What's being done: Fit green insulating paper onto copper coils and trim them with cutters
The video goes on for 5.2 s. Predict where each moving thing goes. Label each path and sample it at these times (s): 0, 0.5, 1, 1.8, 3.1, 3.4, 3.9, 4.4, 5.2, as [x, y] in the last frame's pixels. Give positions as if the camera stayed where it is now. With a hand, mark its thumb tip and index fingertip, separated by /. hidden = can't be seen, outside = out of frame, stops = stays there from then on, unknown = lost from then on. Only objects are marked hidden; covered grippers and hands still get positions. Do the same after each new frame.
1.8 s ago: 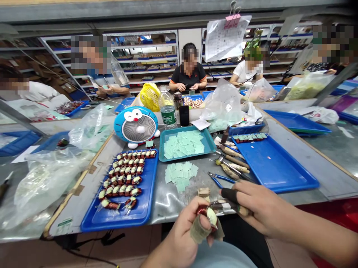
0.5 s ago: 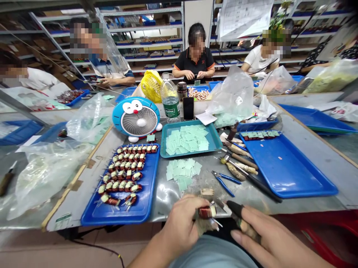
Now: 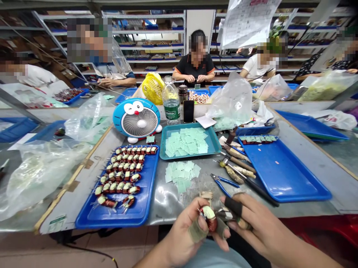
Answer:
copper wire coil: [209, 217] [207, 199] [205, 203] [207, 206] [205, 216] [212, 227] [211, 225] [217, 229] [210, 203]
pliers with wrapped handles: [233, 217] [234, 207] [233, 209] [232, 204] [240, 214] [236, 221] [242, 221] [242, 226] [239, 227]
left hand: [204, 221]/[213, 217] [215, 213]/[212, 197] [213, 211]/[212, 203] [214, 216]/[213, 204] [208, 228]/[212, 217] [212, 238]/[220, 230] [211, 230]/[218, 231] [212, 230]/[223, 232] [212, 213]/[208, 191]
right hand: [235, 221]/[224, 204] [236, 217]/[242, 221] [243, 216]/[239, 215] [241, 210]/[238, 213] [241, 221]/[237, 213] [240, 222]/[234, 215] [242, 220]/[229, 206] [246, 223]/[232, 205] [235, 240]/[239, 240]

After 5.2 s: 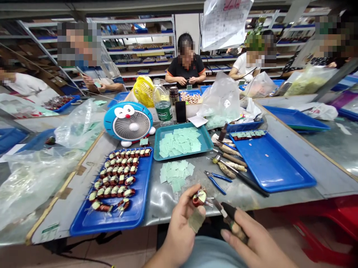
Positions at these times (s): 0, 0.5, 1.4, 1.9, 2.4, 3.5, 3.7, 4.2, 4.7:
copper wire coil: [200, 198] [204, 215] [201, 210] [203, 215] [204, 215] [201, 206] [199, 207] [194, 207] [197, 209]
pliers with wrapped handles: [229, 219] [232, 216] [230, 209] [231, 210] [231, 207] [228, 211] [228, 209] [226, 207] [224, 208]
left hand: [201, 207]/[199, 187] [207, 225]/[211, 208] [213, 221]/[209, 212] [197, 215]/[207, 213] [197, 212]/[211, 216] [212, 221]/[203, 197] [213, 221]/[204, 198] [197, 216]/[201, 207] [204, 223]/[204, 206]
right hand: [225, 232]/[231, 231] [239, 220]/[242, 222] [243, 211]/[238, 212] [236, 213]/[241, 216] [240, 202]/[235, 206] [231, 218]/[238, 223] [235, 216]/[235, 218] [229, 211]/[228, 208] [230, 211]/[232, 215]

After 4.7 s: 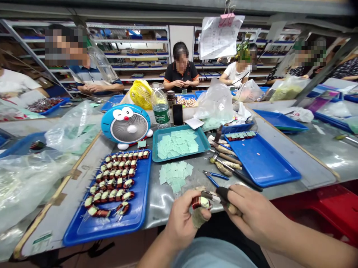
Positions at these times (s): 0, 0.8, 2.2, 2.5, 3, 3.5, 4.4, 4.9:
copper wire coil: [201, 203] [186, 204] [153, 205] [156, 205] [166, 197] [183, 184] [194, 191] [202, 194]
pliers with wrapped handles: [225, 203] [210, 200] [195, 169] [191, 165] [189, 169] [206, 186] [226, 190] [235, 188]
green insulating paper square: hidden hidden hidden hidden hidden hidden [211, 193] [219, 190]
left hand: [208, 214]/[207, 201] [194, 213]/[193, 198] [152, 206]/[162, 200] [153, 204]/[164, 202] [162, 196]/[172, 192] [183, 184]/[191, 180] [199, 200]/[195, 180] [210, 202]/[202, 188]
right hand: [230, 204]/[232, 208] [215, 200]/[208, 194] [193, 173]/[199, 170] [187, 172]/[192, 166] [188, 172]/[193, 171] [194, 183]/[193, 184] [212, 198]/[206, 184] [220, 195]/[216, 184]

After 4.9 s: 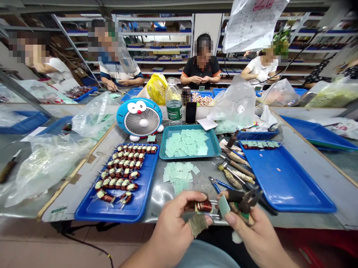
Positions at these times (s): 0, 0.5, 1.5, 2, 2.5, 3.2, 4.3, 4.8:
copper wire coil: [203, 206] [207, 207] [215, 219] [214, 219] [211, 213] [197, 205] [217, 219] [216, 216]
pliers with wrapped handles: [244, 208] [247, 214] [255, 229] [250, 227] [238, 211] [230, 214] [246, 217] [240, 212]
green insulating paper square: [224, 205] [224, 208] [226, 216] [224, 217] [219, 207] [211, 208] [230, 214] [227, 213]
left hand: [211, 218]/[205, 200] [213, 221]/[211, 202] [213, 227]/[225, 214] [212, 223]/[224, 215] [195, 214]/[217, 203] [206, 218]/[211, 201] [226, 234]/[226, 211] [214, 223]/[223, 213]
right hand: [224, 213]/[221, 196] [226, 221]/[218, 198] [228, 230]/[222, 205] [226, 228]/[220, 208] [221, 213]/[215, 197] [214, 225]/[208, 198] [228, 226]/[222, 203] [228, 217]/[218, 202]

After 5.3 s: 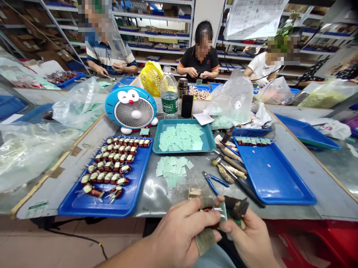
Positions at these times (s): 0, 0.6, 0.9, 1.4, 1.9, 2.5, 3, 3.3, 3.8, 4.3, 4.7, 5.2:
copper wire coil: [208, 216] [208, 212] [208, 210] [208, 212] [210, 213] [213, 211] [209, 212] [207, 214] [202, 218] [198, 222] [196, 220] [194, 210]
pliers with wrapped handles: [238, 212] [239, 220] [238, 211] [240, 219] [244, 219] [242, 214] [235, 212] [232, 218] [228, 216] [222, 220] [221, 216] [220, 219]
green insulating paper square: [222, 212] [225, 213] [223, 208] [223, 212] [226, 214] [227, 212] [223, 213] [219, 215] [213, 215] [210, 218] [207, 216] [207, 215]
left hand: [219, 239]/[224, 219] [222, 237]/[223, 220] [212, 225]/[221, 215] [216, 232]/[220, 217] [221, 233]/[223, 216] [222, 229]/[223, 213] [218, 230]/[220, 218] [218, 237]/[219, 224] [212, 241]/[211, 219] [207, 242]/[207, 219] [205, 242]/[205, 214] [202, 207]/[204, 208]
right hand: [218, 223]/[215, 202] [220, 222]/[222, 200] [219, 219]/[218, 198] [220, 223]/[222, 200] [224, 222]/[224, 200] [225, 223]/[224, 199] [221, 222]/[215, 203] [219, 227]/[215, 205] [213, 226]/[210, 204] [208, 228]/[205, 205] [205, 226]/[201, 205] [205, 226]/[204, 204]

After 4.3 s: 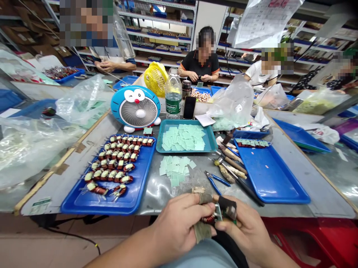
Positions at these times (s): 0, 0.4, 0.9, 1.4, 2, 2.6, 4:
copper wire coil: [208, 215] [205, 214] [203, 205] [209, 210] [210, 215] [203, 199] [207, 217]
pliers with wrapped handles: [230, 214] [228, 210] [228, 213] [234, 215] [227, 209] [230, 201] [228, 216]
green insulating paper square: [218, 212] [215, 211] [215, 210] [222, 214] [217, 213] [211, 202] [217, 216]
left hand: [217, 234]/[217, 213] [215, 233]/[214, 208] [211, 201]/[211, 203] [220, 204]/[214, 209] [223, 203]/[209, 207] [206, 199]/[208, 203] [214, 233]/[219, 221]
right hand: [217, 221]/[213, 201] [214, 220]/[208, 201] [214, 219]/[213, 199] [220, 225]/[217, 206] [215, 221]/[211, 212] [217, 213]/[209, 192] [216, 225]/[206, 205]

